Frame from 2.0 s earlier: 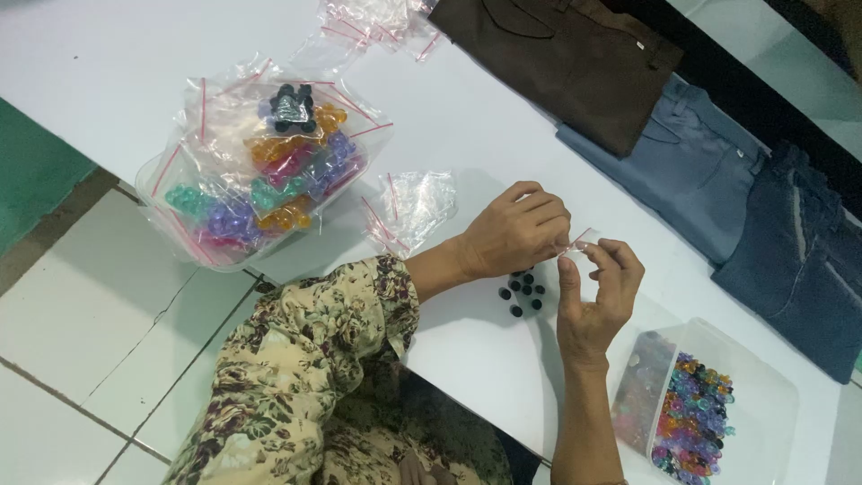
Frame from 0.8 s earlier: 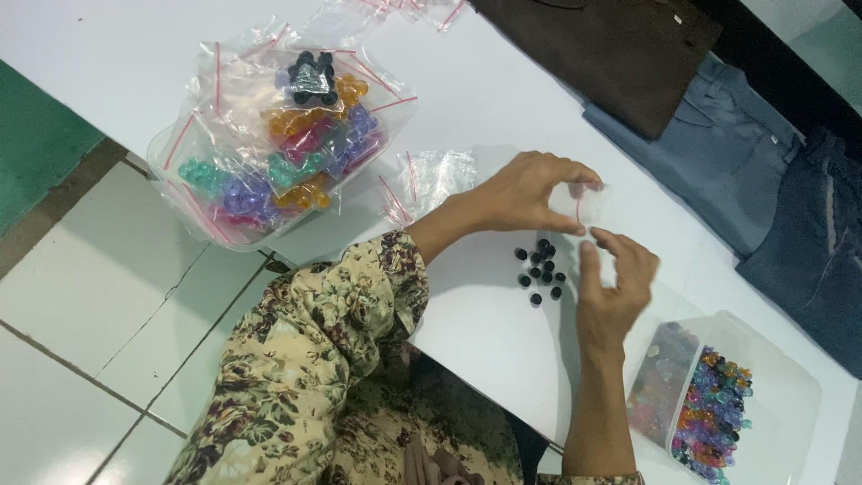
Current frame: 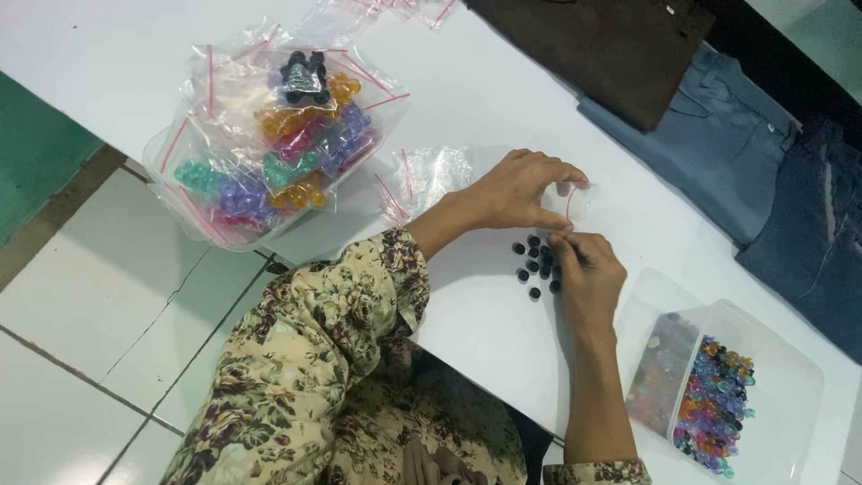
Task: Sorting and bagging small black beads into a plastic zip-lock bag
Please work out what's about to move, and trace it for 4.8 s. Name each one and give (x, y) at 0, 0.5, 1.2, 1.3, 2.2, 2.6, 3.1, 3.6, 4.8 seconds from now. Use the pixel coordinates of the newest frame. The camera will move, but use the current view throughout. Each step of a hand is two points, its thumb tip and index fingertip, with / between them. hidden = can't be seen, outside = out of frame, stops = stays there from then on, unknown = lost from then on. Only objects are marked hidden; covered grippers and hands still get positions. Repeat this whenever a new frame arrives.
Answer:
small clear zip-lock bag: (570, 205) (574, 225) (570, 190) (572, 191) (577, 196) (577, 185) (577, 219) (577, 188) (578, 183)
left hand: (570, 227)/(582, 182) (572, 251)/(587, 208) (566, 220)/(586, 166) (567, 221)/(587, 167) (579, 225)/(596, 171) (579, 216)/(599, 159) (575, 245)/(595, 198) (580, 218)/(593, 168) (579, 216)/(596, 162)
right hand: (553, 235)/(555, 240) (605, 228)/(606, 221) (542, 235)/(542, 231) (543, 235)/(544, 233) (579, 227)/(586, 219) (546, 244)/(549, 237) (601, 223)/(608, 224) (592, 244)/(591, 232) (555, 249)/(562, 237)

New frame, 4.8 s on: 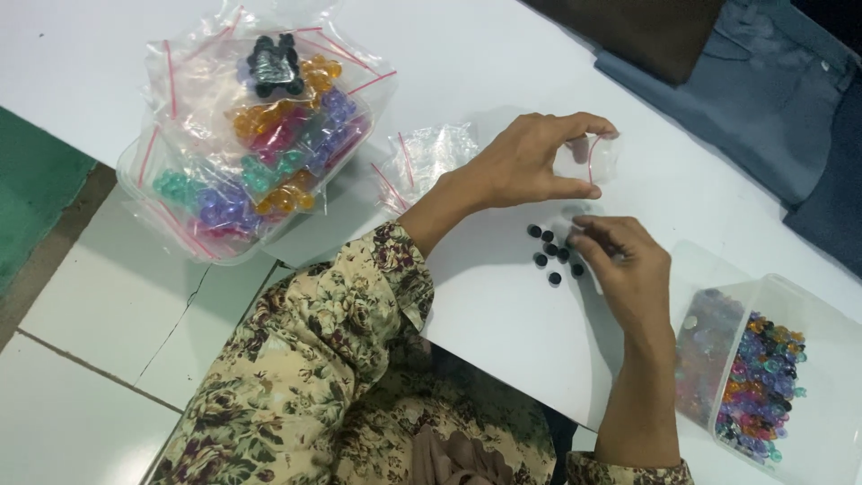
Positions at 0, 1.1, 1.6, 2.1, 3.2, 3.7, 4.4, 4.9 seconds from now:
small clear zip-lock bag: (594, 160) (600, 216) (602, 210) (601, 172) (598, 179) (591, 178) (597, 206) (601, 226)
small black bead: (533, 230) (533, 230) (533, 230) (533, 230) (533, 230) (535, 233) (616, 214) (608, 234)
left hand: (596, 197)/(614, 135) (605, 249)/(623, 190) (608, 245)/(618, 197) (611, 206)/(613, 153) (607, 209)/(606, 160) (603, 209)/(599, 161) (607, 235)/(606, 188) (611, 262)/(612, 210)
right hand: (572, 234)/(579, 220) (613, 217)/(624, 206) (631, 218)/(636, 205) (550, 236)/(557, 223) (614, 217)/(619, 203) (540, 242)/(543, 235) (616, 217)/(623, 201) (621, 217)/(636, 200)

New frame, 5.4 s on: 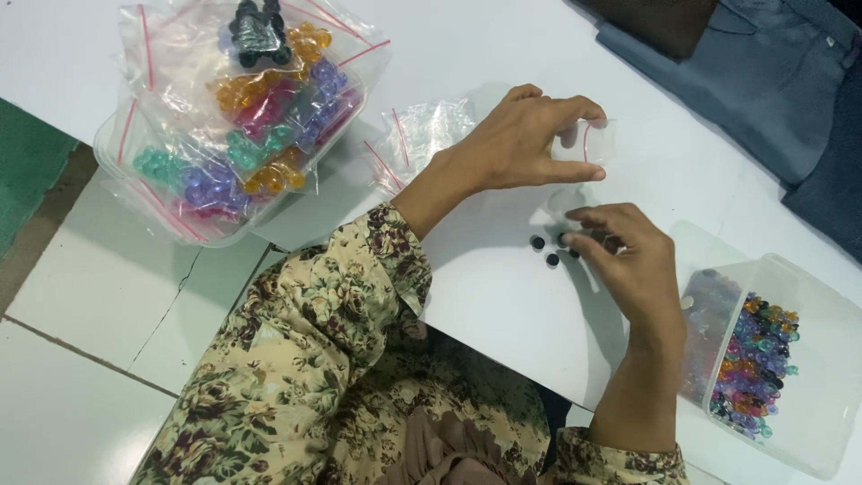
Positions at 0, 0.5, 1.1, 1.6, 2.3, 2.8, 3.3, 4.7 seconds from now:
small clear zip-lock bag: (587, 144) (586, 158) (593, 191) (593, 195) (583, 146) (587, 178) (594, 196) (619, 186)
small black bead: (537, 242) (537, 242) (537, 242) (537, 242) (537, 258) (626, 205) hidden hidden
small black bead: (552, 260) (552, 260) (552, 260) (552, 260) (553, 259) (640, 214) hidden hidden
small black bead: (574, 252) (574, 243) (623, 200) hidden hidden hidden hidden hidden
small black bead: (562, 240) (563, 239) (623, 200) hidden hidden hidden hidden hidden
left hand: (599, 178)/(597, 126) (598, 192)/(600, 140) (598, 221)/(601, 171) (599, 226)/(602, 179) (594, 177)/(599, 126) (593, 210)/(602, 153) (595, 223)/(616, 164) (611, 184)/(607, 183)
right hand: (566, 238)/(570, 218) (557, 246)/(558, 233) (617, 201)/(624, 183) (626, 200)/(633, 185) (533, 266)/(530, 246) (615, 209)/(628, 192) (628, 207)/(643, 183) (615, 198)/(612, 198)

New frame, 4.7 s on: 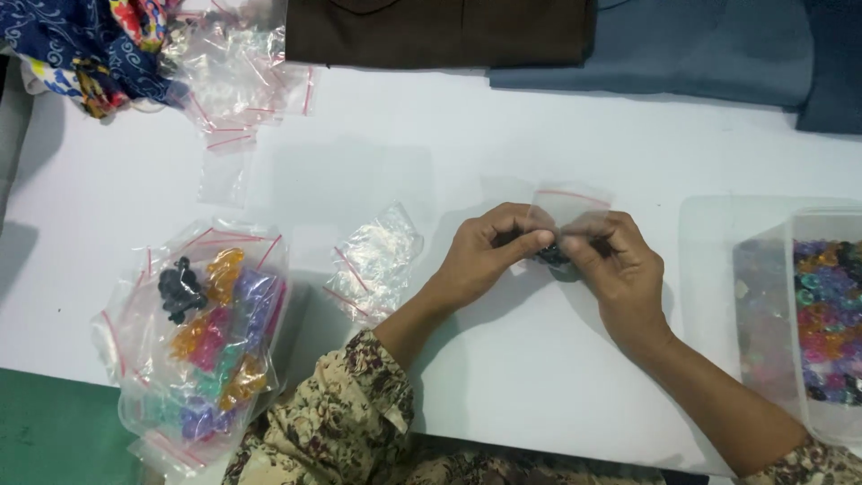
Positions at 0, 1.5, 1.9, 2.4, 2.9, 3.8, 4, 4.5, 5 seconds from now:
small clear zip-lock bag: (566, 229) (562, 230) (567, 230) (553, 216) (541, 213) (578, 238) (584, 229) (581, 241) (577, 242)
left hand: (551, 237)/(552, 230) (555, 241)/(546, 239) (562, 243)/(554, 245) (550, 239)/(550, 235) (547, 234)/(546, 233) (572, 276)/(551, 255) (565, 269)/(553, 254) (558, 258)/(550, 251) (559, 256)/(550, 255)
right hand: (568, 242)/(568, 240) (581, 237)/(577, 251) (577, 245)/(573, 253) (558, 258)/(564, 251) (561, 253)/(560, 247) (575, 244)/(573, 251) (583, 241)/(585, 255) (567, 249)/(565, 260) (580, 240)/(574, 261)

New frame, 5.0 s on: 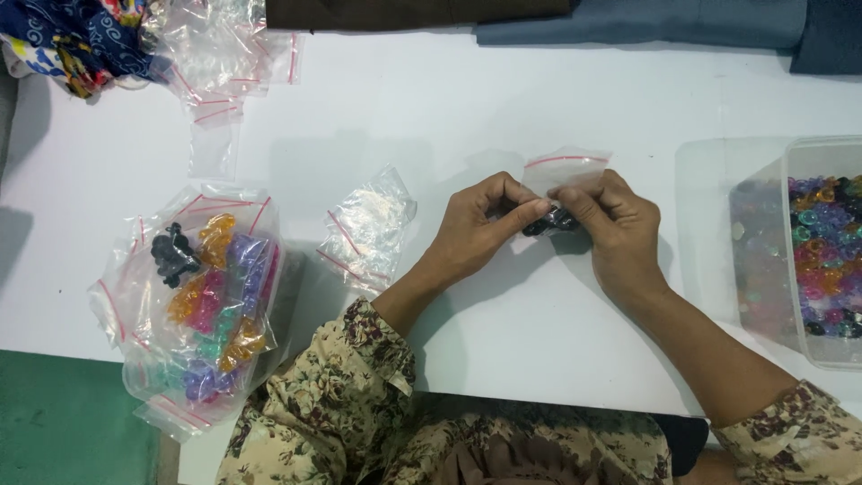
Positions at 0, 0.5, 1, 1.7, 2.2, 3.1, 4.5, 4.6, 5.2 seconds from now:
small clear zip-lock bag: (562, 193) (563, 194) (557, 192) (556, 194) (549, 202) (543, 220) (543, 185) (543, 186) (290, 335)
left hand: (544, 207)/(536, 208) (548, 216)/(541, 217) (544, 204)/(541, 200) (540, 205)/(538, 200) (545, 207)/(537, 195) (549, 216)/(550, 206) (490, 193)/(482, 145) (469, 215)/(460, 162) (85, 476)/(58, 481)
right hand: (564, 191)/(560, 213) (586, 178)/(579, 194) (572, 185)/(572, 198) (579, 180)/(577, 184) (565, 192)/(565, 192) (560, 213)/(561, 200) (537, 212)/(535, 207) (540, 211)/(541, 205) (234, 355)/(240, 342)

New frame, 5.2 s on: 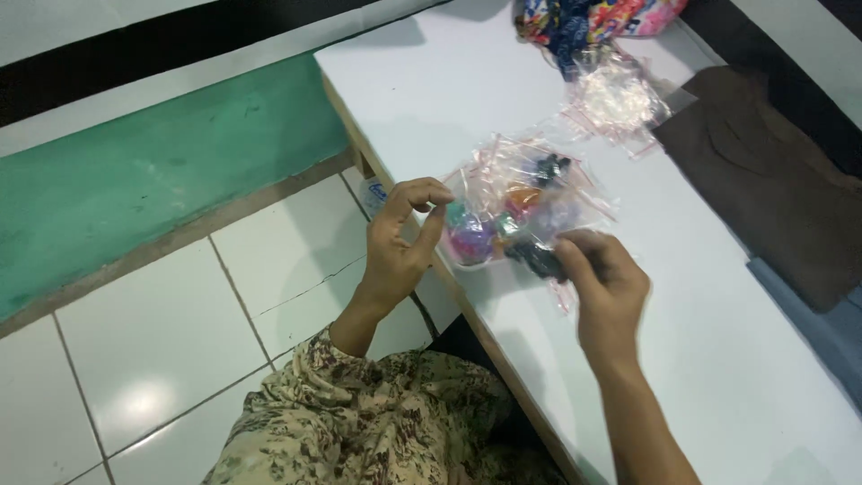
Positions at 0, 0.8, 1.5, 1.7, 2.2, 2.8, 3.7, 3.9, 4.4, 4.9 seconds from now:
small clear zip-lock bag: (545, 265) (471, 206) stops
left hand: (443, 207)/(450, 196) (556, 295)/(570, 290) outside outside outside outside (781, 437)/(795, 437) outside outside outside
right hand: (562, 245)/(564, 242) (640, 337)/(654, 315) outside outside outside outside outside/(832, 476) outside outside outside

